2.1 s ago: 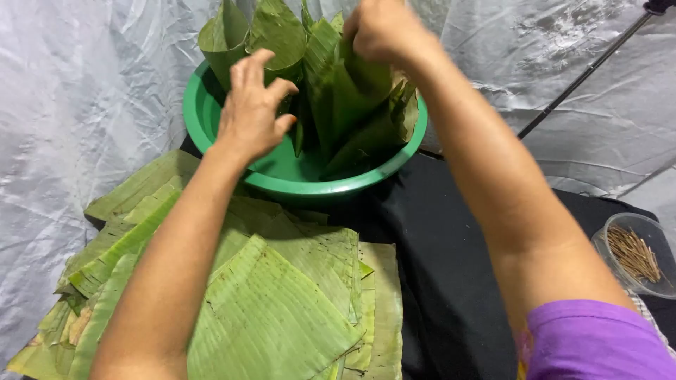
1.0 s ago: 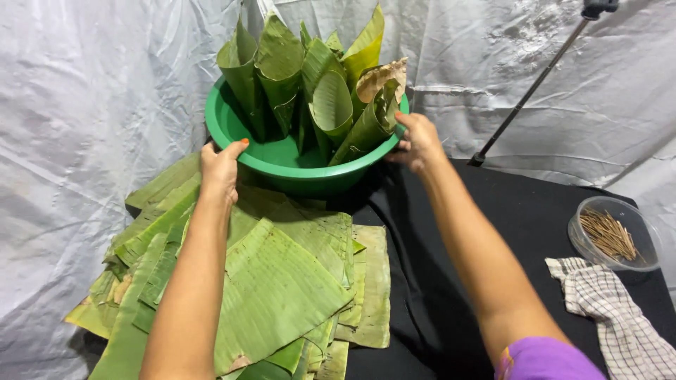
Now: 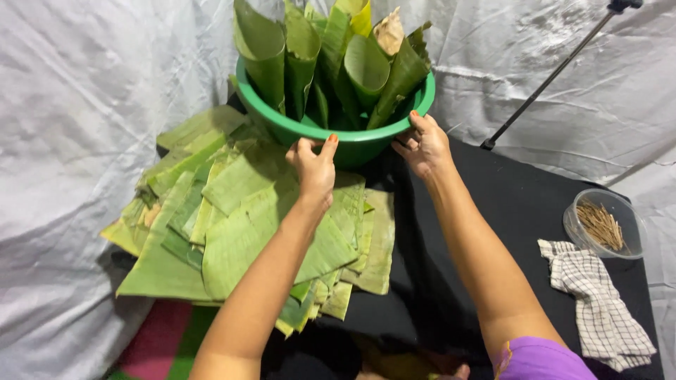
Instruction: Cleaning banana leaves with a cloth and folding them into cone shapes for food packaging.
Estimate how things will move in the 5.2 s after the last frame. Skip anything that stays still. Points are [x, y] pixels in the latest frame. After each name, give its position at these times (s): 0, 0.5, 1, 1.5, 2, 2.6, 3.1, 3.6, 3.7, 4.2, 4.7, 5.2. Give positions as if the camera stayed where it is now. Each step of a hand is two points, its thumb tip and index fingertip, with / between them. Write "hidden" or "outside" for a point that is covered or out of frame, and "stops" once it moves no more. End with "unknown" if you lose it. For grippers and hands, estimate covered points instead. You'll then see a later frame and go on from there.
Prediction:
green plastic basin: [335, 106] [344, 153] stops
rounded banana leaf piece with a brown spot: [269, 243] [283, 230] [278, 226] [273, 229] [275, 204] [335, 231] [318, 239] [321, 265] [314, 268] [311, 274] [321, 280] [335, 273]
tapered banana leaf piece: [343, 211] [343, 211] [343, 211] [343, 211] [311, 207] [270, 202] [224, 207] [320, 226] [324, 216] [327, 214] [333, 221] [349, 215]
rectangular banana leaf piece with slits: [243, 179] [243, 179] [243, 179] [243, 179] [243, 179] [243, 179] [243, 179] [243, 179] [243, 179] [243, 179] [260, 185] [255, 201]
left hand: [335, 136]/[322, 142] [264, 216]/[255, 200] [263, 232]/[246, 209] [230, 258]/[211, 230] [208, 245]/[205, 233] [258, 225]/[227, 197] [163, 193]/[191, 182] [336, 223]/[357, 194] [288, 210]/[294, 172] [291, 227]/[287, 217] [243, 203]/[204, 193] [212, 193]/[218, 206]
right hand: [411, 111]/[414, 108] [330, 252]/[328, 220] [321, 261]/[316, 238] [323, 262]/[329, 225] [348, 230]/[349, 225] [405, 260]/[398, 252] [388, 251]/[381, 243] [385, 235]/[378, 234] [385, 228]/[381, 232] [376, 234]/[382, 226] [389, 230]/[392, 232] [409, 236]/[407, 236]

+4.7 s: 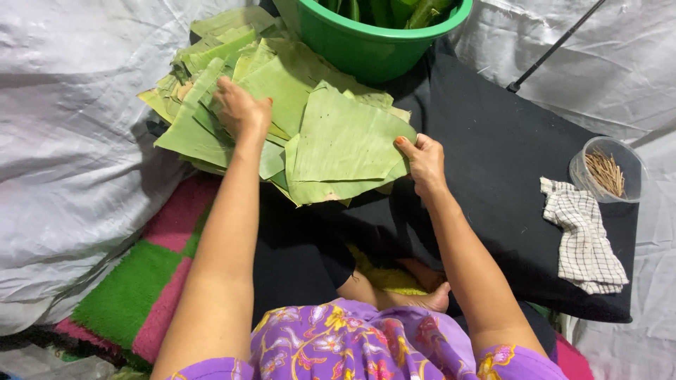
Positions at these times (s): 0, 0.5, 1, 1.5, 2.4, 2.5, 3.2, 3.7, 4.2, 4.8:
rounded banana leaf piece with a brown spot: [327, 190] [341, 182] [300, 170] [423, 54] [337, 141] [342, 145] [343, 122] [344, 125] [353, 134] [319, 181]
tapered banana leaf piece: [346, 137] [362, 132] [328, 122] [423, 45] [337, 136] [343, 141] [343, 118] [344, 122] [353, 130] [320, 136]
rectangular banana leaf piece with slits: [283, 87] [278, 87] [240, 71] [310, 130] [279, 118] [282, 122] [276, 106] [275, 113] [285, 121] [230, 30]
left hand: [265, 100]/[231, 80] [242, 67]/[247, 76] outside [266, 136]/[258, 105] [276, 153]/[273, 138] [260, 151]/[261, 136] [262, 136]/[262, 108] [272, 131]/[268, 104] [277, 132]/[275, 109] [181, 86]/[168, 72]
right hand: [399, 140]/[402, 144] [418, 144]/[416, 143] [378, 108]/[369, 97] [467, 27]/outside [383, 150]/[403, 130] [389, 153]/[408, 129] [393, 129]/[400, 126] [399, 127]/[405, 124] [409, 130]/[411, 128] [372, 133]/[373, 124]

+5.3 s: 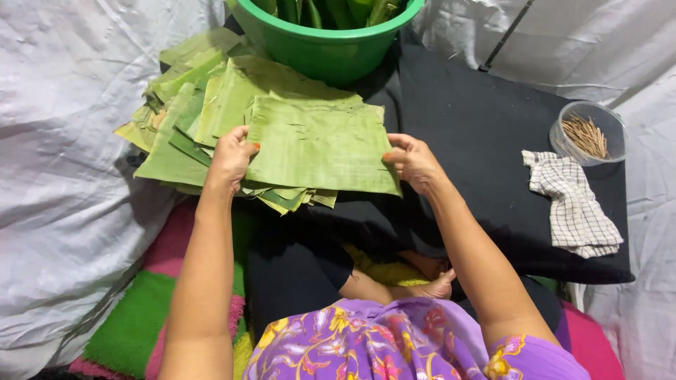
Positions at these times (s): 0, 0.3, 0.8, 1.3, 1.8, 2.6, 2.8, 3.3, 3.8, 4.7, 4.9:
rounded banana leaf piece with a brown spot: [295, 186] [289, 187] [280, 188] stops
rectangular banana leaf piece with slits: [320, 145] [355, 117] [460, 125] [462, 159] [462, 157] [448, 154] [480, 160] [450, 154] [460, 159] [451, 154] [462, 160]
white checkered cloth: [573, 205] [573, 205] [573, 205] [569, 208] [545, 162] [504, 162] [426, 157] [509, 174] [454, 163] [508, 173] [461, 157]
left hand: [255, 148]/[255, 130] [284, 124]/[288, 102] [387, 120]/[396, 100] [406, 144]/[415, 128] [410, 156]/[423, 134] [412, 157]/[420, 133] [411, 156]/[413, 147] [410, 155]/[417, 132] stops
right hand: [382, 157]/[385, 137] [421, 146]/[426, 127] [520, 164]/[529, 152] [559, 186]/[558, 177] [560, 147]/[562, 124] [504, 146]/[498, 127] [422, 146]/[415, 119] [505, 163]/[501, 147] [452, 158]/[442, 137] [508, 167]/[499, 150] [463, 147]/[452, 128]

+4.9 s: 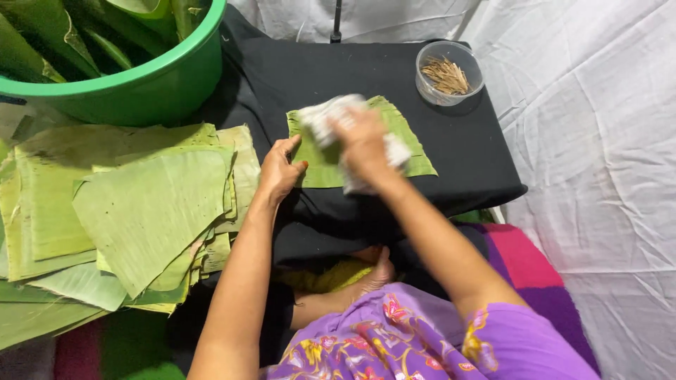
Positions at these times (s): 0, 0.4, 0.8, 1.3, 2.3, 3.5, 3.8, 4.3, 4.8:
rectangular banana leaf piece with slits: [354, 148] [346, 146] [347, 148] [340, 145] [361, 139] [365, 150] [363, 151] stops
white checkered cloth: [354, 142] [374, 147] [355, 136] [402, 134] [327, 159] [358, 155] [357, 156] [353, 158] [355, 142]
left hand: [305, 167]/[302, 141] [305, 168]/[297, 140] [305, 167]/[298, 140] [303, 167]/[295, 137] [307, 169]/[303, 140] [306, 155]/[292, 129] [303, 140]/[293, 125] [305, 160]/[303, 138] [304, 164]/[300, 145]
right hand: [349, 135]/[329, 121] [372, 143]/[355, 133] [354, 124]/[331, 112] [398, 127]/[384, 117] [321, 154]/[298, 138] [354, 151]/[335, 138] [352, 151]/[335, 137] [346, 155]/[330, 145] [354, 143]/[335, 126]

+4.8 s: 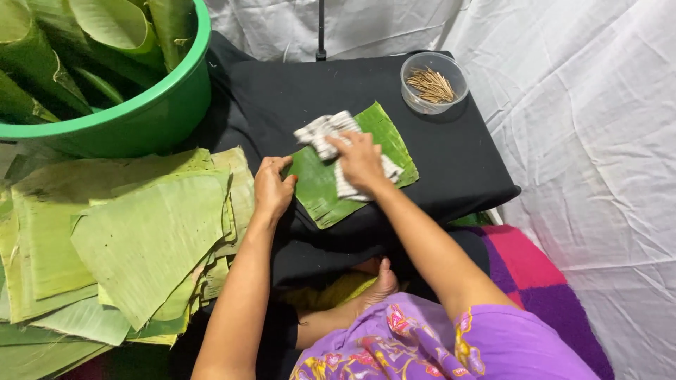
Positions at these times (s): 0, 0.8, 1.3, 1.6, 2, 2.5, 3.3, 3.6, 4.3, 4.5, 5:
rectangular banana leaf piece with slits: [351, 166] [348, 164] [352, 159] [343, 163] [350, 160] [343, 162] [347, 159] [343, 159] [345, 162] [344, 161] [340, 157]
white checkered cloth: [346, 154] [343, 157] [331, 176] [393, 153] [326, 174] [406, 143] [341, 158] [359, 145] [362, 155] [412, 147] [406, 167]
left hand: [297, 179]/[292, 161] [292, 180]/[290, 158] [294, 178]/[293, 157] [292, 178]/[290, 153] [292, 176]/[295, 160] [293, 178]/[290, 152] [295, 183]/[287, 145] [294, 183]/[286, 145] [295, 184]/[288, 147] [294, 183]/[286, 145] [324, 200]/[308, 161]
right hand: [345, 155]/[325, 140] [347, 155]/[324, 144] [330, 172]/[305, 162] [391, 152]/[369, 138] [324, 167]/[297, 156] [400, 135]/[384, 122] [342, 153]/[317, 143] [359, 149]/[336, 137] [365, 156]/[339, 143] [411, 145]/[392, 132] [401, 167]/[382, 162]

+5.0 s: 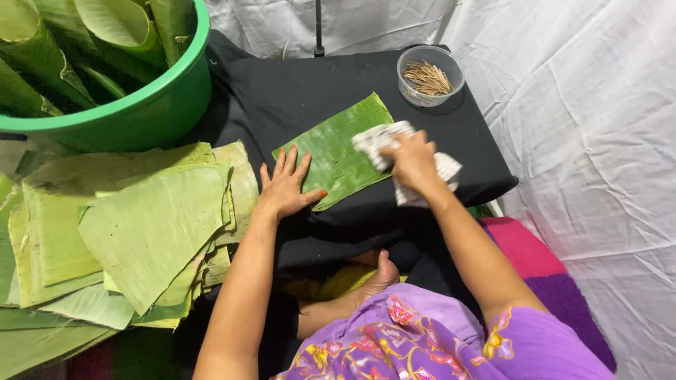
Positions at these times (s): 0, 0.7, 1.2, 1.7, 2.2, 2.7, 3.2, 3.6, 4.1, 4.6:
rectangular banana leaf piece with slits: [340, 151] [348, 155] [364, 74] [341, 145] [332, 136] [347, 168] [344, 164] [346, 169] [344, 173] [341, 171]
white checkered cloth: [407, 160] [412, 132] [469, 93] [347, 185] [452, 140] [458, 143] stops
left hand: [324, 194]/[308, 156] [302, 170]/[284, 143] [289, 121]/[290, 100] [317, 212]/[320, 204] [288, 173]/[288, 169] [311, 183]/[316, 170] [311, 140]/[315, 131] [309, 150]/[308, 142] [303, 152]/[313, 142] [297, 153]/[306, 146]
right hand: [401, 160]/[382, 156] [406, 119]/[388, 108] [490, 88]/[481, 51] [336, 177]/[319, 175] [434, 127]/[426, 114] [396, 151]/[395, 139] [394, 137]/[394, 125] [391, 132]/[393, 120] [393, 128]/[395, 120] [410, 111]/[405, 116]

